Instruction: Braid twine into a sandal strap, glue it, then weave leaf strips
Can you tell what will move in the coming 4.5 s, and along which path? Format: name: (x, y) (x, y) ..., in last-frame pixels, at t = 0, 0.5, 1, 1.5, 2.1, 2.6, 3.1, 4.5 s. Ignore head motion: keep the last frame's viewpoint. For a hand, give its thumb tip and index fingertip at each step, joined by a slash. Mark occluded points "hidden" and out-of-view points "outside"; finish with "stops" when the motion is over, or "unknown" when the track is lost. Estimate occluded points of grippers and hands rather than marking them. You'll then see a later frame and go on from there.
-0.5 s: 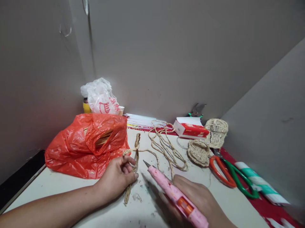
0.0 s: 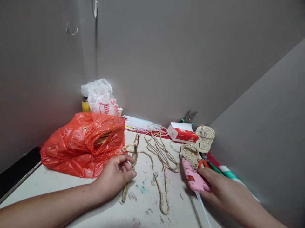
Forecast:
pink hot glue gun: (194, 178) (201, 189) stops
braided twine cord: (133, 163) (140, 175) (139, 181) (139, 184) (144, 187) (143, 186) (143, 186) (148, 178)
left hand: (136, 175)/(135, 166) (139, 186)/(141, 178) (146, 188)/(140, 181) (148, 185)/(138, 177) (145, 181)/(142, 178) (143, 179)/(141, 167) (143, 177)/(141, 162) (148, 166)/(134, 133)
right hand: (199, 185)/(198, 181) (145, 168)/(147, 172) (149, 176)/(147, 174) (154, 199)/(148, 186) (160, 205)/(150, 188) (161, 207)/(149, 189) (161, 210)/(149, 189) (151, 184)/(146, 176)

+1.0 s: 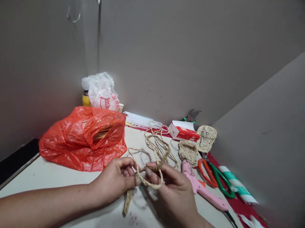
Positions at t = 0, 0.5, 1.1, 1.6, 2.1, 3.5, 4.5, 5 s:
braided twine cord: (137, 176) (137, 179) (142, 182) (142, 182) (142, 181) (147, 173) (173, 158) (176, 154)
left hand: (143, 184)/(138, 177) (146, 180)/(137, 172) (143, 176)/(140, 173) (142, 174)/(140, 163) (141, 173)/(140, 158) (148, 162)/(134, 129) (141, 127)/(135, 130) (173, 134)/(177, 121)
right hand: (147, 172)/(146, 170) (152, 194)/(147, 181) (158, 201)/(149, 183) (158, 203)/(148, 184) (159, 205)/(148, 185) (150, 180)/(144, 172) (177, 162)/(180, 170) unknown

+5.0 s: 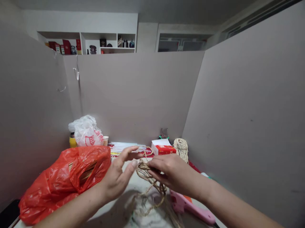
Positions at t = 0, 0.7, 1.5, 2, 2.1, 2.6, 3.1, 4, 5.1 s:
braided twine cord: (150, 176) (144, 167) (146, 173) (146, 173) (145, 172) (149, 172) (152, 173) (151, 177) (153, 176)
left hand: (134, 159)/(136, 149) (141, 164)/(142, 164) (146, 170)/(147, 166) (148, 173)/(147, 167) (148, 173)/(147, 167) (149, 176)/(149, 166) (139, 162)/(138, 158) (140, 163)/(143, 163) (140, 166)/(137, 174)

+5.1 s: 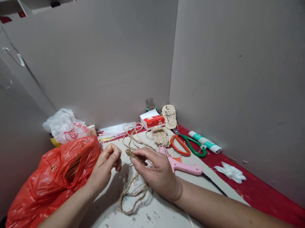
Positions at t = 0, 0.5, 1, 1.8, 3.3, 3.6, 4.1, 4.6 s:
braided twine cord: (132, 156) (132, 156) (133, 160) (131, 162) (125, 157) (126, 156) (127, 158) (129, 159)
left hand: (119, 150)/(118, 159) (123, 153)/(121, 163) (126, 161)/(120, 140) (121, 158)/(116, 146) (117, 151)/(115, 140) (123, 156)/(120, 142) (125, 158)/(121, 147) (125, 160)/(120, 146)
right hand: (134, 160)/(132, 157) (133, 160)/(131, 158) (133, 161)/(129, 161) (129, 168)/(125, 157) (129, 162)/(124, 159) (131, 162)/(125, 163) (132, 163)/(128, 161) (135, 162)/(130, 165)

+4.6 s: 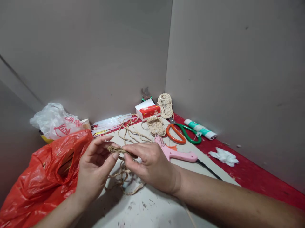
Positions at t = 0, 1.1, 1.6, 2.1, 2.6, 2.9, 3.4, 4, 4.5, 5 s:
braided twine cord: (121, 151) (122, 155) (120, 159) (122, 165) (120, 148) (121, 146) (121, 148) (123, 150) (124, 149) (115, 144)
left hand: (117, 153)/(111, 139) (119, 159)/(118, 137) (115, 165)/(120, 143) (119, 169)/(123, 149) (117, 152)/(112, 131) (121, 152)/(122, 152) (121, 154)/(121, 158) (123, 153)/(120, 141) (124, 156)/(124, 142) (116, 146)/(113, 136)
right hand: (127, 154)/(123, 157) (127, 158)/(124, 157) (127, 161)/(124, 163) (129, 165)/(127, 169) (129, 152)/(127, 151) (129, 149)/(128, 147) (128, 151)/(122, 143) (127, 150)/(126, 147) (124, 148)/(126, 146) (134, 140)/(139, 145)

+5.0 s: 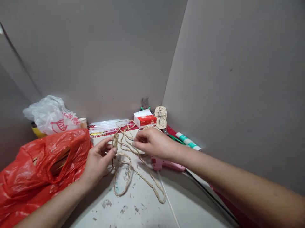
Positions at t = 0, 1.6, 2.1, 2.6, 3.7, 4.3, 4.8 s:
pink hot glue gun: (165, 164) hidden hidden (176, 127) (143, 164) (143, 162) (144, 162)
left hand: (117, 149)/(114, 138) (116, 152)/(114, 144) (117, 152)/(115, 144) (117, 152)/(115, 144) (119, 151)/(116, 146) (120, 152)/(118, 147) (118, 148)/(115, 146)

